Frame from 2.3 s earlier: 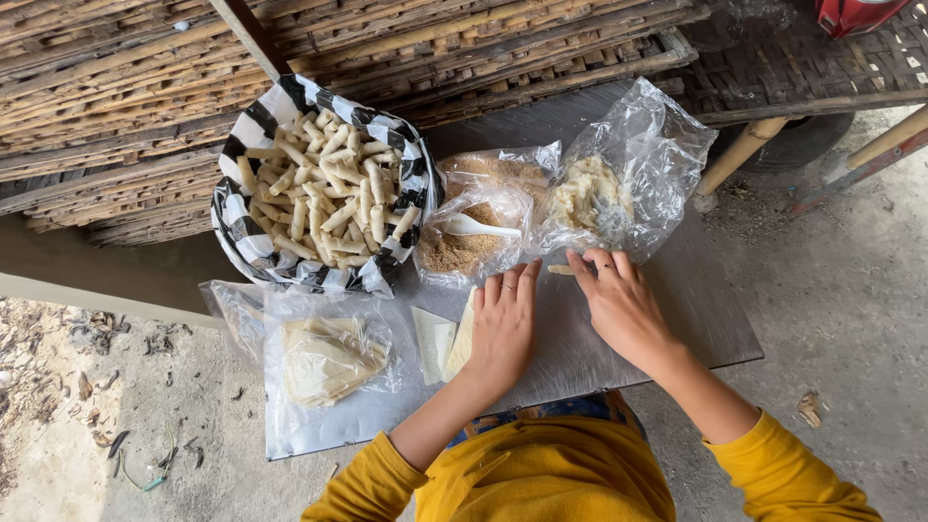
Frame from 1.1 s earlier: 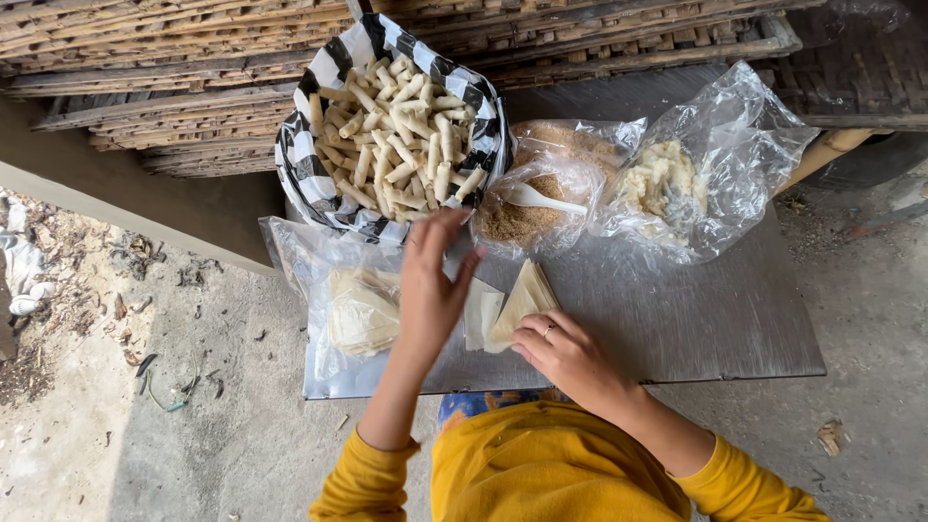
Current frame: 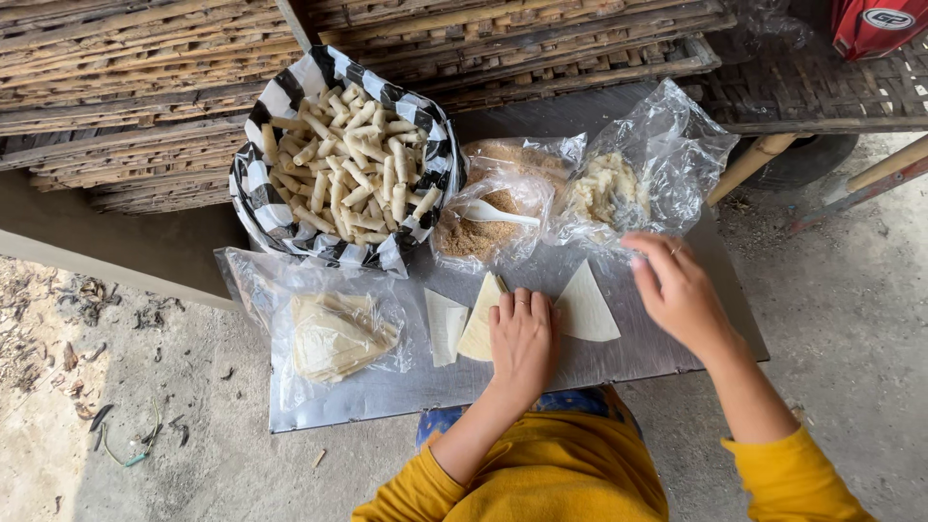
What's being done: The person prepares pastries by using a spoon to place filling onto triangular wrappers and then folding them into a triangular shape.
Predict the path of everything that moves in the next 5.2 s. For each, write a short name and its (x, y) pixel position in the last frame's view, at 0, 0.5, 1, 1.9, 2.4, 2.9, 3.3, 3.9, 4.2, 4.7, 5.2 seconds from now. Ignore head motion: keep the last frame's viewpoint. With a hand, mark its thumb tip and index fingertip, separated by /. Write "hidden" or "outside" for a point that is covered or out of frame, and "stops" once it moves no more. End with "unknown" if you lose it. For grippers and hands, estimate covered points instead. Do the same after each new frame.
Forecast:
white plastic spoon: (490, 213) (490, 213) (490, 213) (490, 213) (490, 213) (490, 213) (490, 213) (492, 213) (505, 218) (500, 218) (565, 264)
right hand: (630, 261)/(622, 237) (656, 225)/(624, 217) (613, 283)/(581, 265) (611, 294)/(581, 261) (615, 306)/(584, 272) (631, 300)/(592, 269) (613, 340)/(609, 315) (531, 226)/(528, 211) (535, 223)/(534, 208) (533, 222)/(526, 205) (618, 276)/(610, 258)

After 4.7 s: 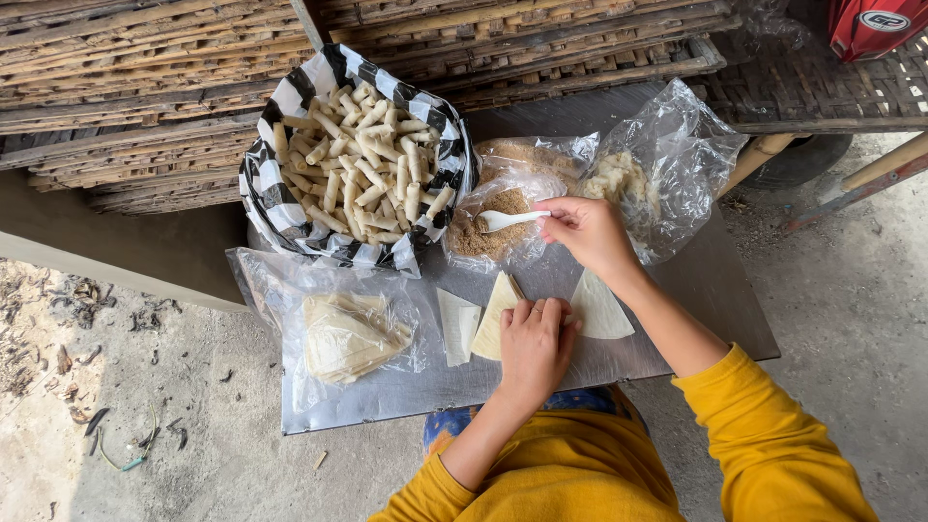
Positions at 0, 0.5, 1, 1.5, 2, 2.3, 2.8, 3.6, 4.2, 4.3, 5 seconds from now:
white plastic spoon: (510, 219) (576, 265) (623, 316) (635, 326) (508, 221) stops
triangular pastry wrapper: (599, 310) (599, 310) (599, 310) (599, 310) (599, 310) (603, 303) (602, 295) (594, 286) stops
right hand: (543, 223)/(536, 206) (629, 278)/(621, 259) (671, 337)/(666, 317) (687, 352)/(687, 338) (550, 270)/(544, 234) (625, 332)/(640, 313) (612, 313)/(609, 302) (588, 309)/(604, 291) (599, 312)/(605, 305) (598, 317)/(606, 306) (599, 316)/(600, 301)

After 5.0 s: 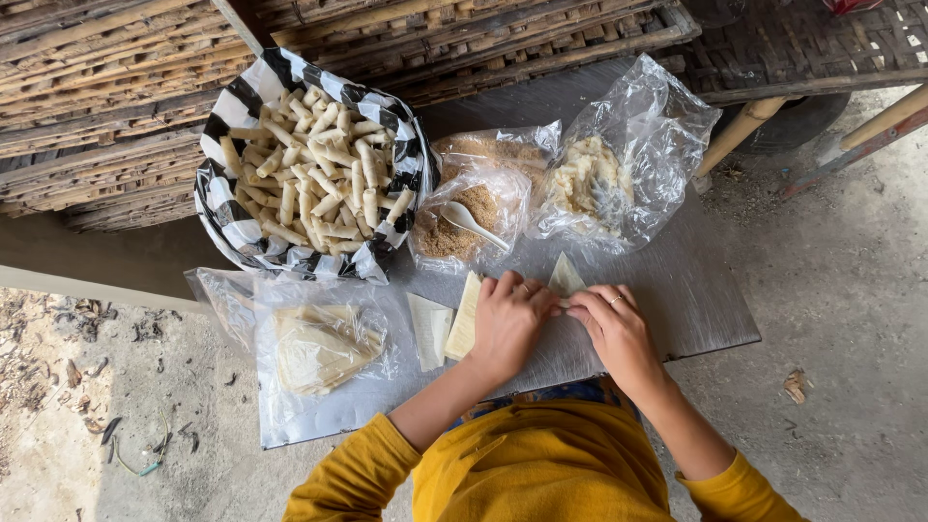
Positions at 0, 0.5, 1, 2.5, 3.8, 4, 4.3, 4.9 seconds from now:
triangular pastry wrapper: (566, 286) (563, 274) (558, 259) hidden hidden hidden hidden hidden
triangular pastry wrapper: hidden hidden hidden (485, 326) (551, 307) stops
torn translucent wrapper piece: (428, 331) (428, 331) (428, 331) (433, 325) (564, 322) (554, 328) (559, 319) (566, 316)
left hand: (555, 311)/(550, 301) (539, 317)/(551, 287) (495, 314)/(516, 271) (444, 350)/(436, 348) (563, 339)/(550, 301) (556, 329)/(534, 296) (563, 338)/(550, 314) (561, 331)/(540, 296)
right hand: (576, 314)/(575, 300) (603, 323)/(578, 284) (603, 290)/(573, 248) (555, 299)/(558, 288) (579, 335)/(584, 294) (579, 333)/(578, 317) (578, 331)/(580, 319) (577, 325)/(577, 309)

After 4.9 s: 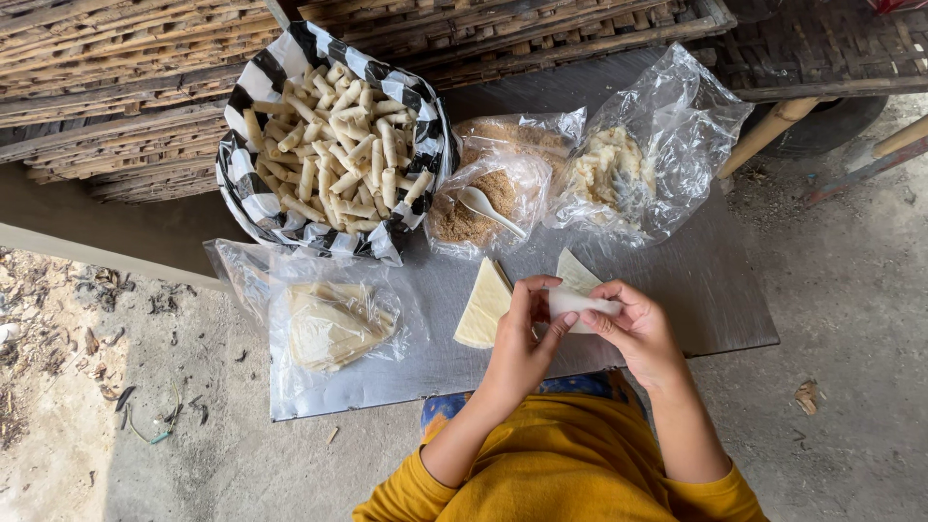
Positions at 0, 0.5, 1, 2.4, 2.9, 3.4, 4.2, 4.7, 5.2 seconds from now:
torn translucent wrapper piece: (580, 304) (597, 307) (611, 279) (595, 308) (593, 310) stops
left hand: (575, 318)/(556, 282) (579, 327)/(566, 293) (512, 295)/(529, 268) (558, 309)/(549, 304) (557, 311)/(548, 295) (559, 314)/(544, 302) stops
right hand: (590, 315)/(591, 299) (590, 306)/(608, 267) (592, 292)/(611, 255) (602, 310)/(605, 294) (603, 309)/(602, 302) (661, 199)/(628, 176) (666, 203)/(628, 199) (649, 203)/(614, 199) (603, 273)/(567, 265)

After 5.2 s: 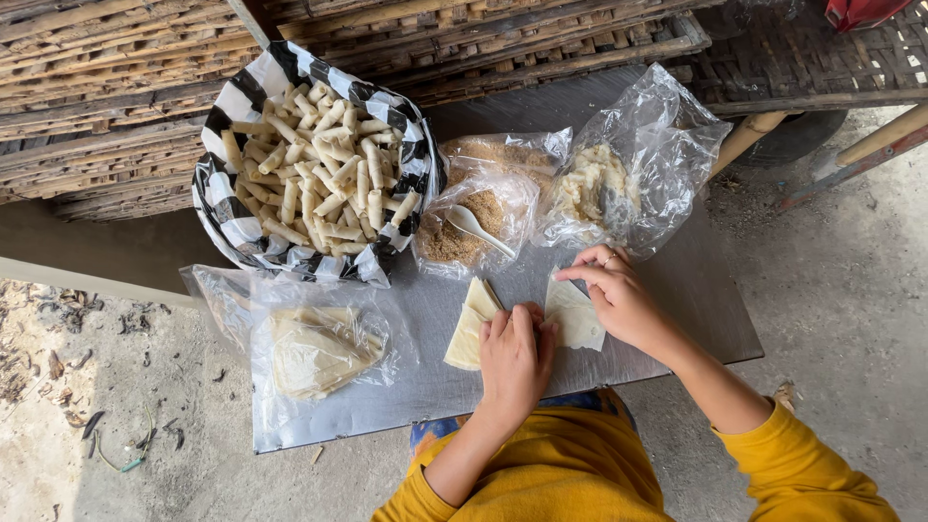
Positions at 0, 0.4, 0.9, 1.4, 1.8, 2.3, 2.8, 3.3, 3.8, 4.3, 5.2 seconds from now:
white plastic spoon: (477, 228) (477, 228) (477, 228) (477, 228) (477, 228) (477, 228) (477, 228) (477, 228) (477, 228) (477, 228) (497, 218)
right hand: (593, 285)/(558, 278) (587, 299)/(571, 285) (612, 283)/(559, 268) (611, 297)/(560, 278) (603, 295)/(549, 273) (604, 284)/(555, 267) (606, 300)/(560, 277) (609, 290)/(565, 270) (604, 303)/(570, 286) (519, 267)/(522, 231) (540, 214)/(528, 209)

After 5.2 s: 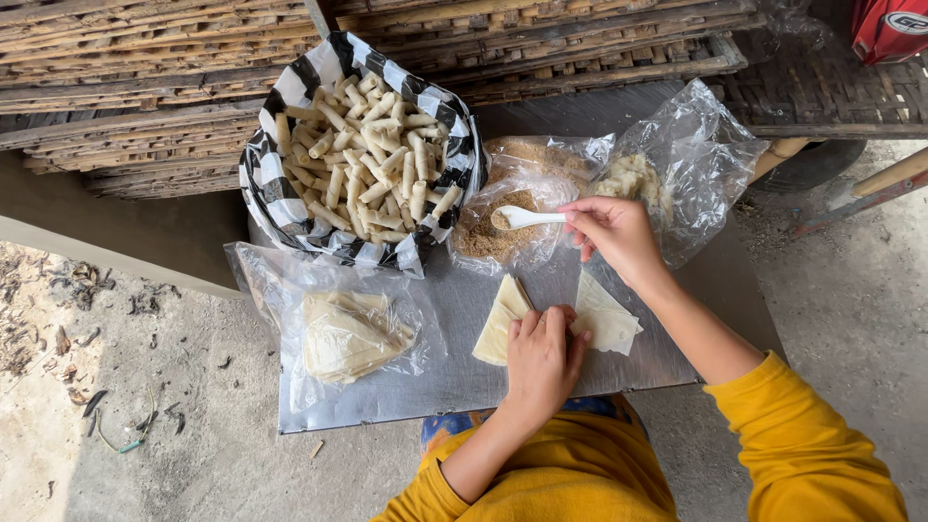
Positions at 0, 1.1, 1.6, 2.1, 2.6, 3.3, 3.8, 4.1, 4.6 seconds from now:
white plastic spoon: (528, 218) (632, 329) (549, 233) (514, 231) stops
triangular pastry wrapper: (600, 315) (600, 315) (600, 315) (603, 311) (606, 310) (595, 299) stops
left hand: (585, 333)/(570, 319) (583, 332)/(567, 318) (582, 337)/(570, 317) (593, 348)/(576, 324) (597, 357)/(585, 324) (578, 326)/(579, 322) (588, 324)/(579, 318) (584, 324)/(578, 321) (578, 338)/(579, 328)
right hand: (571, 217)/(559, 211) (686, 353)/(681, 348) (593, 239)/(585, 221) (630, 322)/(639, 312) (621, 325)/(641, 288) (612, 332)/(606, 297) (609, 322)/(611, 289) (612, 325)/(615, 288) (616, 343)/(616, 302)

